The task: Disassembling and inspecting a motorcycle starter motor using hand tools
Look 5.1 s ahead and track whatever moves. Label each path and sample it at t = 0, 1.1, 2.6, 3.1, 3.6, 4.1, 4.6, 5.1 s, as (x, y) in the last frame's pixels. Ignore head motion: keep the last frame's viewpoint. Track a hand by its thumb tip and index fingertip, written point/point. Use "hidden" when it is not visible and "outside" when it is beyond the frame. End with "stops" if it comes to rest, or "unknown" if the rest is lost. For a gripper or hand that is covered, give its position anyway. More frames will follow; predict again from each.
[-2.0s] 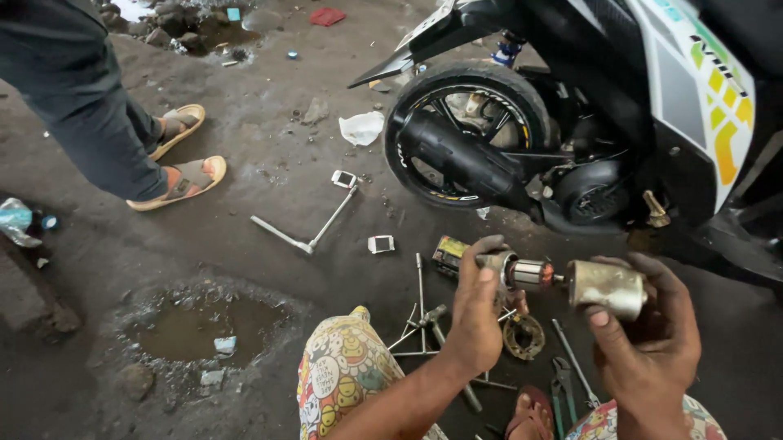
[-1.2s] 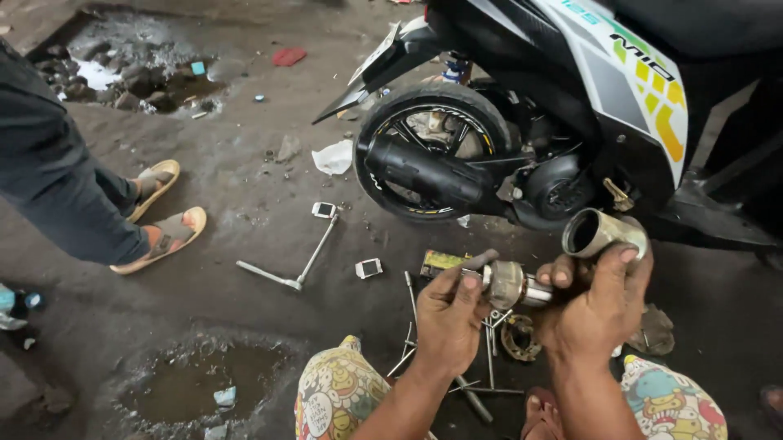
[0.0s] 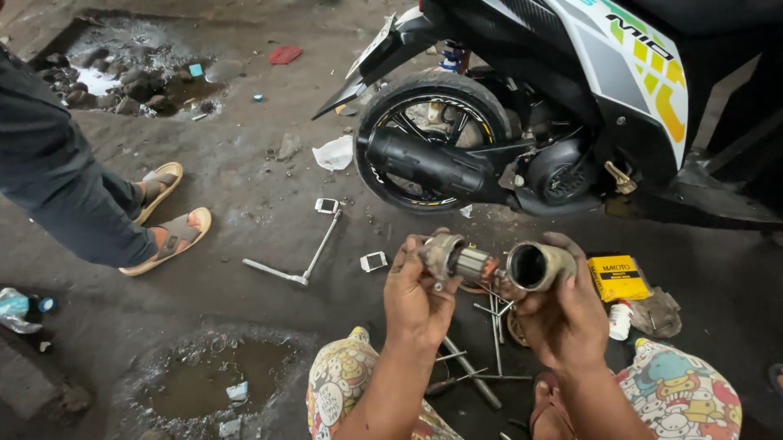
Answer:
starter motor armature with end bracket: (456, 259) (445, 273) (449, 276) (449, 272) (453, 276) (459, 274) (457, 274) (453, 274)
cylindrical metal motor housing: (540, 265) (551, 311) (531, 296) (506, 290) (485, 289) (493, 294) (487, 293) (485, 293)
left hand: (421, 246)/(419, 240) (405, 245)/(436, 240) (404, 244)/(424, 248) (403, 244)/(430, 245) (417, 250)/(437, 257) stops
right hand: (565, 276)/(548, 238) (544, 339)/(564, 289) (551, 321)/(541, 273) (494, 310)/(504, 271) (468, 313)/(483, 266) (476, 311)/(493, 268) (471, 310)/(489, 267) (468, 313)/(484, 269)

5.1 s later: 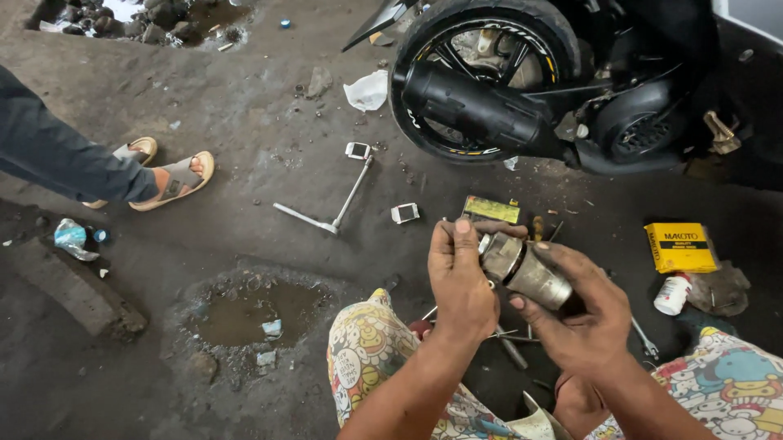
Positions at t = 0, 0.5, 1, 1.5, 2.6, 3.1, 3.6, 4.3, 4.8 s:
starter motor armature with end bracket: (503, 255) (493, 254) (494, 258) (487, 265) (492, 266) (487, 253) (474, 232) (397, 217) (451, 250)
cylindrical metal motor housing: (540, 280) (526, 277) (527, 284) (526, 283) (526, 290) (523, 273) (509, 253) (528, 281) (535, 292)
left hand: (464, 220)/(488, 230) (455, 222)/(476, 232) (457, 221)/(467, 240) (449, 231)/(463, 237) (456, 226)/(469, 241) (453, 228)/(482, 221) (443, 213)/(462, 203) (362, 198)/(380, 182) (404, 219)/(420, 219)
right hand: (516, 299)/(542, 251) (507, 297)/(530, 251) (507, 302)/(533, 257) (503, 312)/(535, 255) (500, 310)/(533, 265) (502, 293)/(531, 248) (494, 266)/(517, 234) (514, 306)/(537, 257) (508, 315)/(541, 266)

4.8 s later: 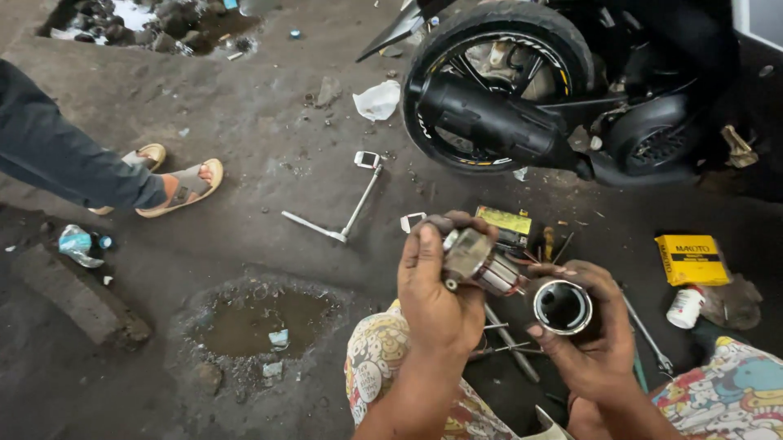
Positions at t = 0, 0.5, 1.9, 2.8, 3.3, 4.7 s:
starter motor armature with end bracket: (480, 263) (508, 268) (513, 263) (510, 261) (517, 263) (553, 245)
cylindrical metal motor housing: (564, 307) (540, 298) (541, 294) (533, 288) (540, 290) (560, 282)
left hand: (430, 231)/(447, 231) (463, 238)/(484, 237) (478, 232)/(497, 232) (477, 231)/(499, 234) (486, 236)/(508, 241) (592, 322)/(563, 249)
right hand: (535, 330)/(569, 279) (516, 325)/(544, 270) (518, 308)/(543, 259) (514, 300)/(539, 258) (517, 302)/(547, 259) (568, 334)/(600, 268)

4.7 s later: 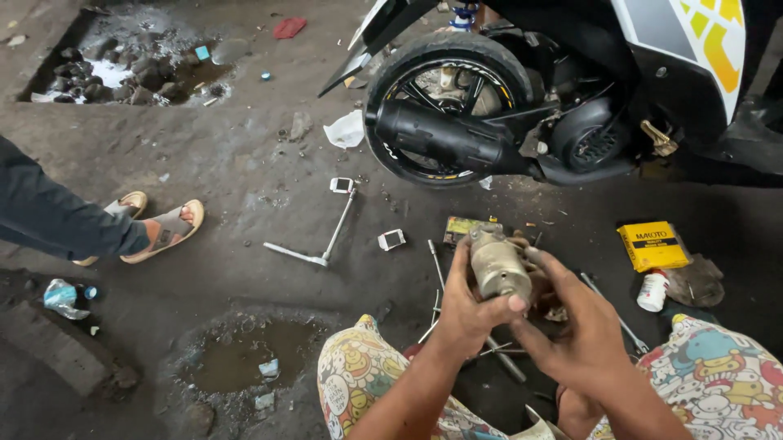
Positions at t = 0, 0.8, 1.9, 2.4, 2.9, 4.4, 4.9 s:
starter motor armature with end bracket: (488, 237) (501, 259) (452, 253) (450, 249) (453, 251) (460, 254) (453, 248)
cylindrical metal motor housing: (500, 270) (522, 287) (482, 285) (478, 278) (481, 277) (481, 288) (471, 276)
left hand: (522, 300)/(501, 240) (467, 242)/(491, 226) (424, 224)/(446, 226) (428, 224)/(447, 221) (428, 223)/(443, 225) (436, 229)/(453, 234) (442, 233)/(462, 231)
right hand: (514, 317)/(535, 253) (503, 297)/(531, 257) (473, 310)/(494, 260) (474, 305)/(493, 256) (474, 297)/(493, 262) (474, 309)/(490, 285) (452, 303)/(488, 258)

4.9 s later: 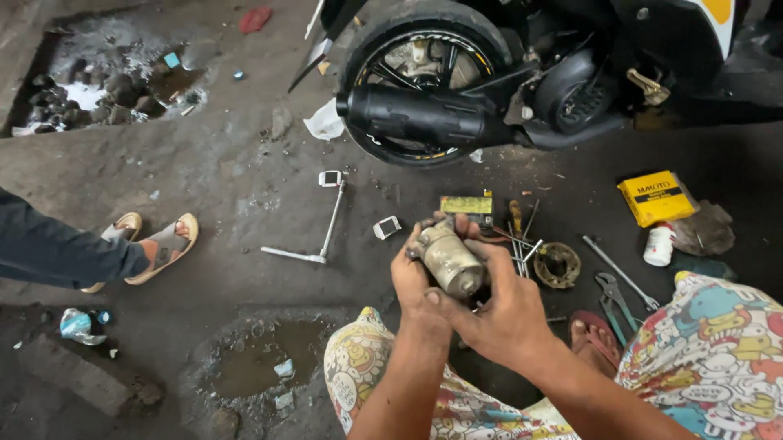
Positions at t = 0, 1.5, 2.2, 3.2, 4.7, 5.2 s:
starter motor armature with end bracket: (434, 238) (430, 233) (433, 236) (407, 229) hidden hidden
cylindrical metal motor housing: (455, 266) (443, 256) (441, 255) (410, 247) hidden hidden
left hand: (422, 225)/(441, 220) (412, 234)/(430, 216) (420, 230)/(439, 219) (396, 224)/(398, 225) (445, 253)/(442, 270) (438, 236)/(439, 240)
right hand: (436, 298)/(470, 246) (426, 277)/(461, 242) (440, 272)/(461, 238) (552, 289)/(553, 287) unknown

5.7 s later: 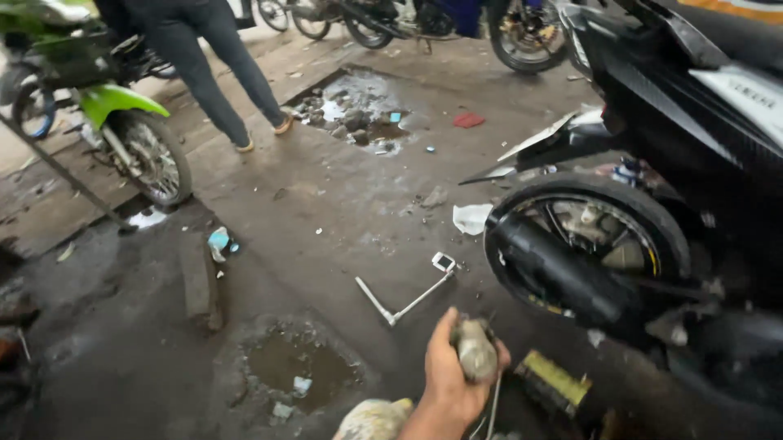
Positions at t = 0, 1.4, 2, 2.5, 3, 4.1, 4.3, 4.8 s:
starter motor armature with end bracket: (470, 331) (412, 305) (419, 315) (425, 319) (438, 323) (441, 324) stops
cylindrical metal motor housing: (477, 354) (425, 331) (432, 341) (439, 344) (452, 348) (456, 349) stops
long thin bolt: hidden (454, 365) (465, 370) (462, 368) (464, 370) (480, 371) hidden hidden
left hand: (453, 305)/(475, 320) (392, 306)/(407, 277) (399, 322)/(418, 299) (406, 316)/(424, 304) (420, 323)/(451, 315) (422, 325)/(457, 319) (429, 326)/(445, 320) (435, 328)/(442, 319)
right hand: (648, 398)/(653, 399) (461, 388)/(467, 374) (462, 383)/(478, 368) (467, 383)/(478, 367) (465, 382)/(483, 368) (480, 386)/(499, 373) (486, 376)/(495, 373) (485, 377)/(499, 369)

